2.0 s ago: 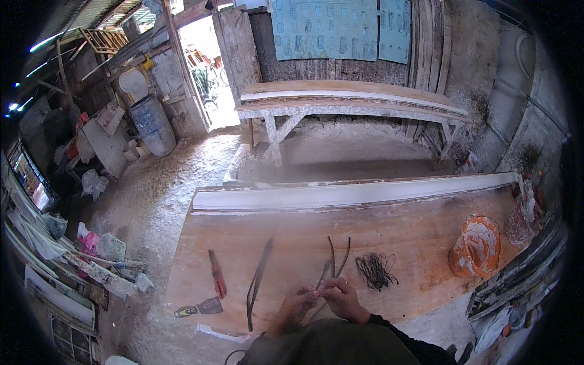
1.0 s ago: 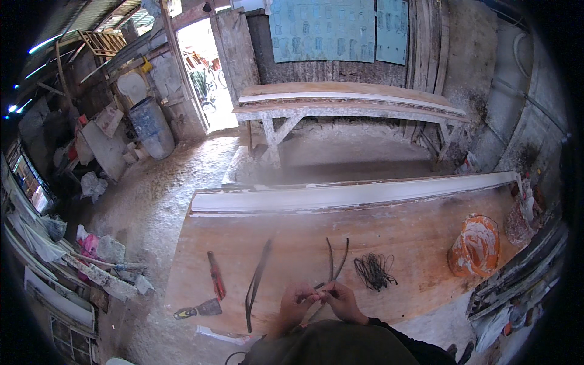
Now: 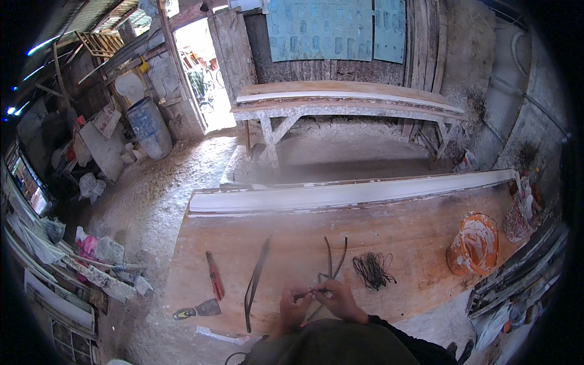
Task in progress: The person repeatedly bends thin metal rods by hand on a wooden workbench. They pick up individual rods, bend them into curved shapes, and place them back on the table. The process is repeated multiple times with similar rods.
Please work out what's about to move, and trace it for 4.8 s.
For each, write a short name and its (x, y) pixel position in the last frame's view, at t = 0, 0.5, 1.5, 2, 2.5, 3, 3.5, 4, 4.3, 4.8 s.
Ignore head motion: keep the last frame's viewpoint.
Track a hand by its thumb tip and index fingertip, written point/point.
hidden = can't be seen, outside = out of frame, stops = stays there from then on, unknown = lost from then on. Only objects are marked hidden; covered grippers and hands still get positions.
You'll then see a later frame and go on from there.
thin dark flexible strip: (318, 282) (313, 292) (312, 292) (310, 292) (313, 286) (315, 288) (314, 285) (315, 291) (314, 293) (318, 301)
left hand: (311, 295)/(299, 283) (317, 295)/(304, 283) (314, 294)/(312, 290) (310, 293)/(310, 292) (312, 290)/(309, 287) (313, 293)/(311, 289) (309, 290)/(309, 290) (309, 290)/(308, 283) (313, 300)/(314, 295) (307, 303)/(307, 300)
right hand: (316, 294)/(315, 288) (320, 294)/(320, 293) (320, 294)/(316, 291) (318, 294)/(316, 291) (320, 290)/(316, 287) (323, 292)/(319, 290) (319, 295)/(315, 290) (322, 296)/(326, 288) (321, 296)/(324, 290) (323, 306)/(329, 300)

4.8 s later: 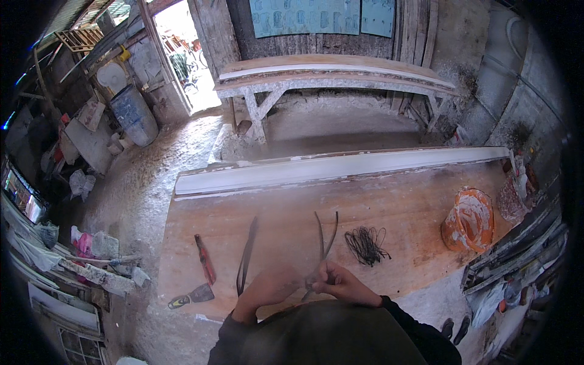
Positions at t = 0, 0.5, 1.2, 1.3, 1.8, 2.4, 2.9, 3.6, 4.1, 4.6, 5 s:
thin dark flexible strip: (309, 281) (321, 262) (314, 267) (317, 271) (312, 271) (315, 273) (304, 272) (319, 272) (302, 278) (326, 277) (302, 273)
left hand: (299, 284)/(299, 281) (311, 279)/(308, 259) (302, 277)/(293, 259) (310, 288)/(306, 268) (289, 267)/(286, 265) (309, 286)/(307, 284) (288, 265)/(283, 267) (308, 289)/(307, 287) (288, 267)/(285, 266) (322, 296)/(320, 294) (286, 270)/(282, 270)
right hand: (315, 287)/(321, 281) (324, 266)/(322, 260) (326, 267)/(325, 258) (329, 265)/(327, 256) (323, 275)/(319, 272) (325, 272)/(326, 269) (324, 281)/(321, 278) (330, 259)/(329, 255) (319, 295)/(314, 291) (326, 260)/(331, 258) (322, 280)/(320, 276)

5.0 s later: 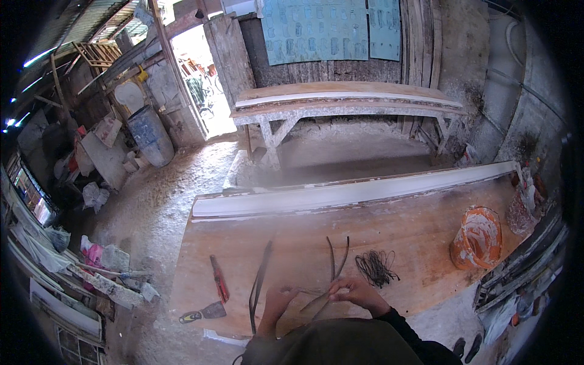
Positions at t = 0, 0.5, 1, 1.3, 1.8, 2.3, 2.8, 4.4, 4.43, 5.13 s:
thin dark flexible strip: (313, 293) (322, 290) (321, 287) (308, 301) (336, 297) (308, 301) (327, 291) (316, 299) (309, 300) (327, 311)
left hand: (298, 291)/(294, 290) (316, 301)/(315, 302) (308, 297)/(306, 295) (302, 288)/(299, 288) (327, 317)/(329, 314) (301, 288)/(299, 287) (322, 299)/(322, 296) (307, 280)/(307, 281) (312, 282)/(311, 282) (322, 301)/(325, 295)
right hand: (332, 300)/(331, 296) (333, 293)/(333, 290) (337, 287)/(337, 281) (325, 318)/(317, 314) (338, 283)/(341, 280) (327, 315)/(322, 311) (336, 290)/(338, 287) (334, 303)/(337, 302) (340, 302)/(342, 300) (351, 291)/(350, 277)

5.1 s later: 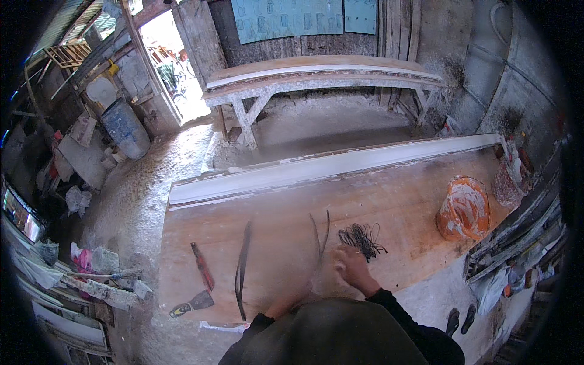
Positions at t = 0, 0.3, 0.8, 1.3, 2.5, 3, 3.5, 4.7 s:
thin dark flexible strip: (318, 253) (318, 253) (317, 271) (314, 274) (343, 235) (333, 244) (323, 242) (323, 258)
left hand: (309, 280)/(311, 273) (314, 285)/(313, 275) (307, 281)/(306, 278) (272, 278)/(275, 275) (327, 271)/(328, 270) (323, 267)/(326, 267) (316, 262)/(319, 262) (319, 268)/(317, 270)
right hand: (338, 268)/(335, 253) (321, 278)/(314, 271) (321, 276)/(317, 271) (355, 262)/(353, 268) (337, 268)/(338, 267) (333, 267)/(336, 264) (335, 270)/(331, 263) (328, 271)/(327, 274)

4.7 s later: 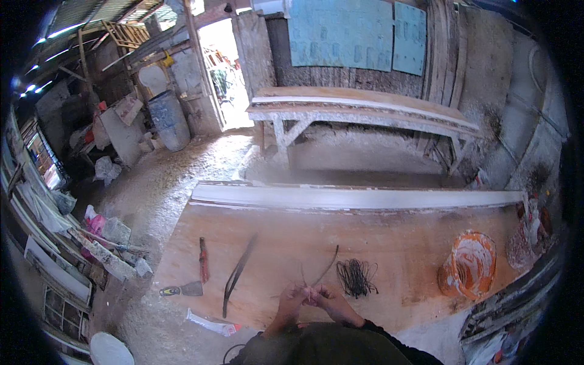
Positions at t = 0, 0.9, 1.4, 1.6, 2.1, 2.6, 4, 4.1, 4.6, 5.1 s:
thin dark flexible strip: (303, 276) (323, 267) (324, 273) (324, 275) (316, 293) (317, 286) (317, 287) (318, 287) (312, 287) (311, 296)
left hand: (306, 290)/(304, 291) (313, 290)/(316, 289) (313, 296)/(312, 288) (314, 296)/(310, 289) (317, 303)/(313, 295) (315, 299)/(310, 286) (312, 294)/(312, 290) (313, 295)/(312, 291) (297, 289)/(298, 289) (312, 304)/(313, 293)
right hand: (313, 294)/(312, 297) (322, 293)/(322, 291) (318, 296)/(320, 292) (319, 295)/(321, 292) (320, 293)/(317, 293) (317, 297)/(314, 294) (319, 294)/(316, 293) (320, 294)/(316, 293) (313, 299)/(318, 298) (329, 290)/(326, 288)

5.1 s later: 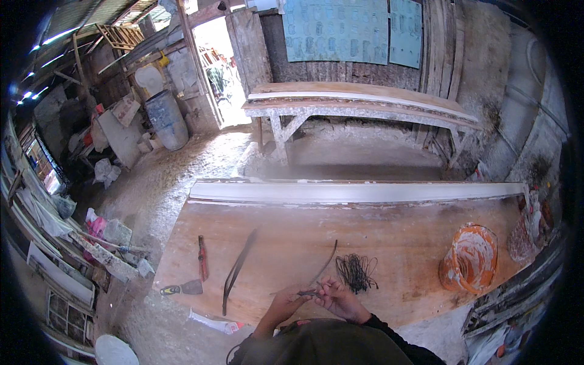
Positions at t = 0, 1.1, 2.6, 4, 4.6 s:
left hand: (310, 301)/(312, 289) (306, 295)/(306, 289) (294, 289)/(292, 287) (301, 292)/(300, 291) (306, 302)/(304, 301)
right hand: (328, 286)/(325, 284) (326, 283)/(314, 285) (323, 306)/(317, 304) (325, 311)/(323, 308) (332, 286)/(333, 285)

